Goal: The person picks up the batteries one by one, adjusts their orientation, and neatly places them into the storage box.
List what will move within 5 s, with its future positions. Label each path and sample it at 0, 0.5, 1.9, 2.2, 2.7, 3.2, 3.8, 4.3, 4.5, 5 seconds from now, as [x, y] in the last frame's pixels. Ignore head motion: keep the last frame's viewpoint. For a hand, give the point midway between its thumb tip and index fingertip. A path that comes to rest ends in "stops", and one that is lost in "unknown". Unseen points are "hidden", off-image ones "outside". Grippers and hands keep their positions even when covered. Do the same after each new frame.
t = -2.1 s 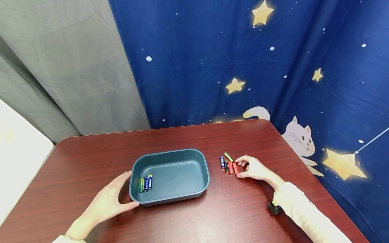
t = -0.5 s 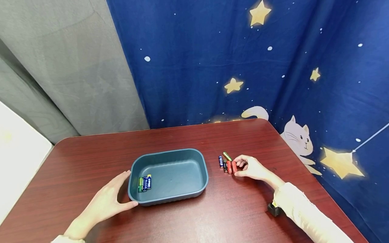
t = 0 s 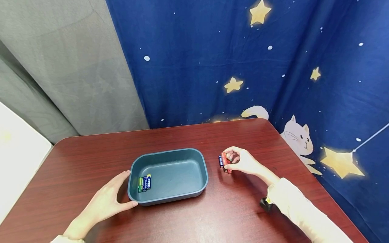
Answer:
red battery: [224, 159] [211, 154] [168, 164] [161, 167] [155, 172] [155, 179] stops
right hand: [221, 161] [207, 156] [164, 167] [157, 169] [151, 175] [151, 182] [149, 184] [148, 177] [150, 173] [174, 162]

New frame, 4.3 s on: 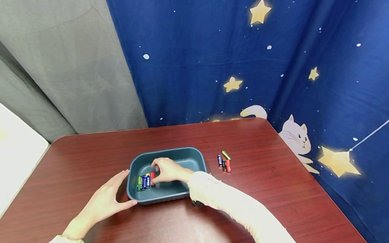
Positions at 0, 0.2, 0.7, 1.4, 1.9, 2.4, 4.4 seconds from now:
red battery: [228, 165] [228, 165] [228, 165] [228, 165] [228, 166] [228, 165] [213, 163]
right hand: [148, 176] [149, 172] [174, 161] [225, 160] [226, 167] [225, 167] [210, 164]

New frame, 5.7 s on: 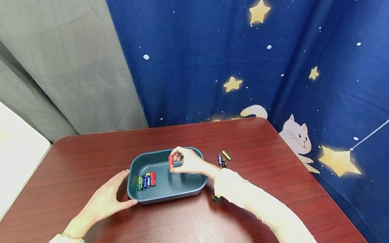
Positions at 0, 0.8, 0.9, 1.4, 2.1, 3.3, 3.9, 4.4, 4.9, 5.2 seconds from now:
red battery: [171, 162] [159, 169] [158, 170] [158, 177] stops
right hand: [167, 164] [154, 172] [154, 173] [154, 179] [152, 180] [157, 169] [192, 153] [222, 149] [226, 153] [226, 156]

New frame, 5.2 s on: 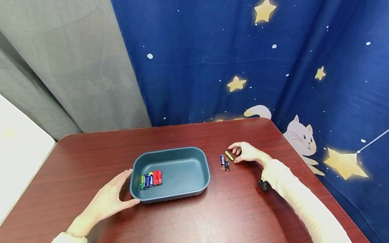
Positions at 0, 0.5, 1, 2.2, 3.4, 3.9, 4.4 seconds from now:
light green battery: [229, 156] [229, 156] [229, 155] [222, 147] [177, 155] [169, 165] [165, 174]
right hand: [228, 156] [227, 157] [226, 158] [218, 149] [172, 157] [165, 167] [161, 177]

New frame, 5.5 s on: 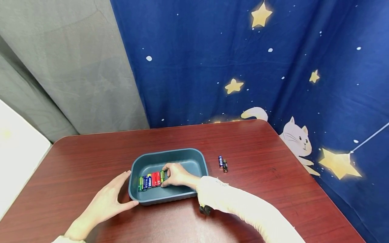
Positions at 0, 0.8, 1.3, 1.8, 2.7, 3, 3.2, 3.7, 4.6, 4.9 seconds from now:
black battery: [225, 165] [225, 165] [225, 165] [225, 165] [225, 165] [225, 165] [225, 165] [224, 163] [194, 160] [185, 164]
right hand: [158, 179] [170, 170] [195, 157] [218, 161] [223, 167] [222, 168] [222, 168] [222, 165] [190, 161] [181, 165]

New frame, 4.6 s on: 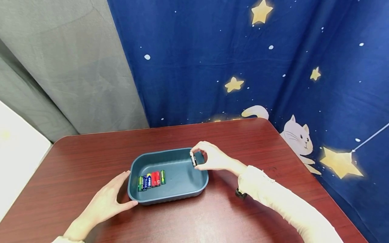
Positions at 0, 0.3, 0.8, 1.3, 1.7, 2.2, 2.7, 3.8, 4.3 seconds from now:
black battery: [193, 160] [185, 163] [173, 170] [166, 174] stops
right hand: [189, 161] [181, 165] [169, 171] [163, 176] [161, 177] [162, 178] [161, 178] [191, 153] [211, 154]

